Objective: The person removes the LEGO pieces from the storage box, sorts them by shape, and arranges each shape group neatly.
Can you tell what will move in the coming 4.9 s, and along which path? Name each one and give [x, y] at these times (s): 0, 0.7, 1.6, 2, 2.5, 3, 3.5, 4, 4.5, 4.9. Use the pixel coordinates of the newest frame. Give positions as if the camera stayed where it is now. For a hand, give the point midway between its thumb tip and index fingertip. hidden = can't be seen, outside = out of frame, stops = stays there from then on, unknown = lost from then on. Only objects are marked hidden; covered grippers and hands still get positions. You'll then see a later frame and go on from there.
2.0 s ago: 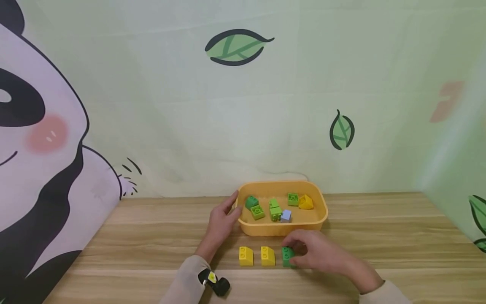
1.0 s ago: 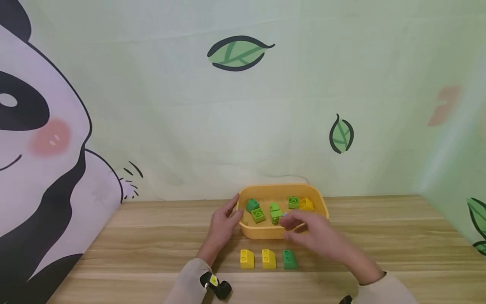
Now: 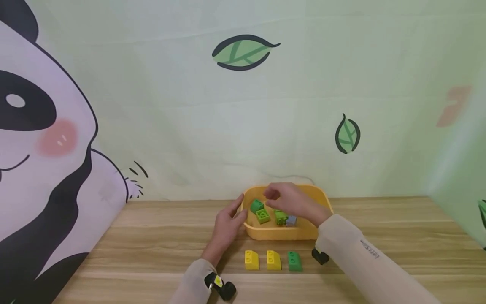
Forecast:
dark green sloped brick: [257, 205] [257, 205] [257, 206] [257, 205] [259, 201] [262, 198] [272, 207] [294, 215] [305, 227] [310, 243]
right hand: [260, 197] [255, 197] [254, 198] [253, 197] [251, 198] [255, 192] [264, 201] [288, 206] [296, 220] [302, 235]

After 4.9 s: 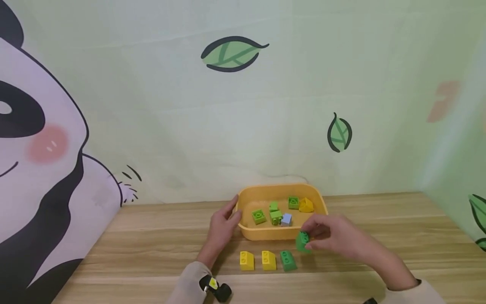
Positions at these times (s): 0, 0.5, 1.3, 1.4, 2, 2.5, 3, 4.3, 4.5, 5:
dark green sloped brick: [303, 242] [308, 256] stops
right hand: [295, 235] [298, 247] [299, 250] [298, 249] [282, 248] [278, 252] [279, 251] [292, 212] [292, 209] [295, 201]

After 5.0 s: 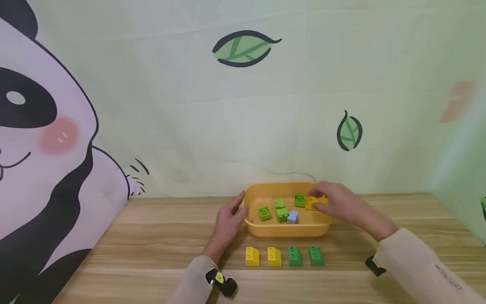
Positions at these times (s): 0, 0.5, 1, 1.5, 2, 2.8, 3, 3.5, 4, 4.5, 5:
yellow sloped brick: [312, 203] [312, 202] [311, 202] [310, 203] [310, 198] [313, 203] [315, 209] [318, 213] [325, 219] [335, 226] [343, 239]
right hand: [302, 199] [302, 198] [301, 199] [300, 200] [301, 195] [307, 200] [309, 203] [312, 206] [317, 209] [323, 217] [329, 229]

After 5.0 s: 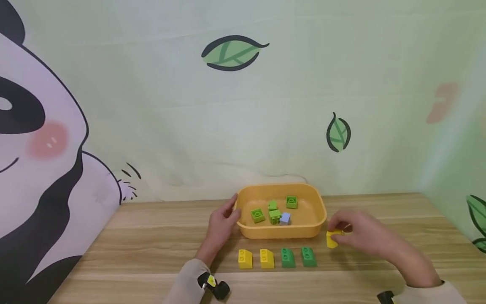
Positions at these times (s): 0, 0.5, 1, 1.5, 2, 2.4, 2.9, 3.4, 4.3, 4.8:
yellow sloped brick: [333, 239] [334, 252] [331, 255] stops
right hand: [320, 230] [320, 242] [313, 248] [317, 243] [318, 247] [317, 247] [317, 240] [307, 224] [285, 209] [277, 212]

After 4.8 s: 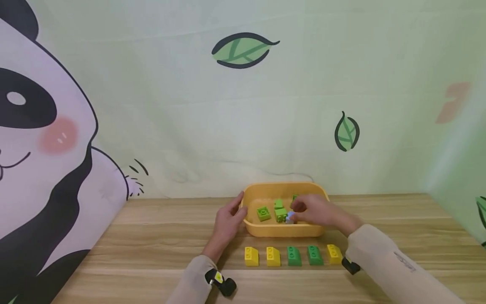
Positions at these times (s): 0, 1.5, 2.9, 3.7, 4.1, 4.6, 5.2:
light blue square brick: [291, 217] [285, 217] [274, 239] [257, 258] [253, 265] [251, 267] [249, 282]
right hand: [283, 211] [278, 210] [270, 233] [256, 250] [251, 258] [249, 260] [247, 274]

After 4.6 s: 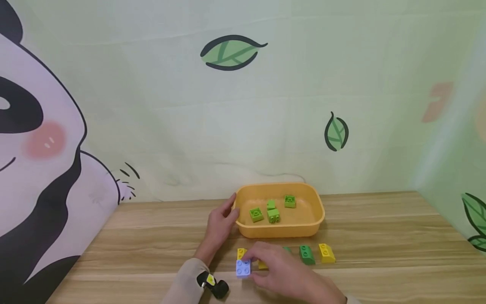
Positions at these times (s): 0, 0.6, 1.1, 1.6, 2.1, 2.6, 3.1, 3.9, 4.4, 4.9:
light blue square brick: [243, 269] [241, 283] [242, 287] stops
right hand: [241, 261] [239, 275] [241, 278] [241, 279] [241, 273] [247, 242] [262, 215] [267, 210] stops

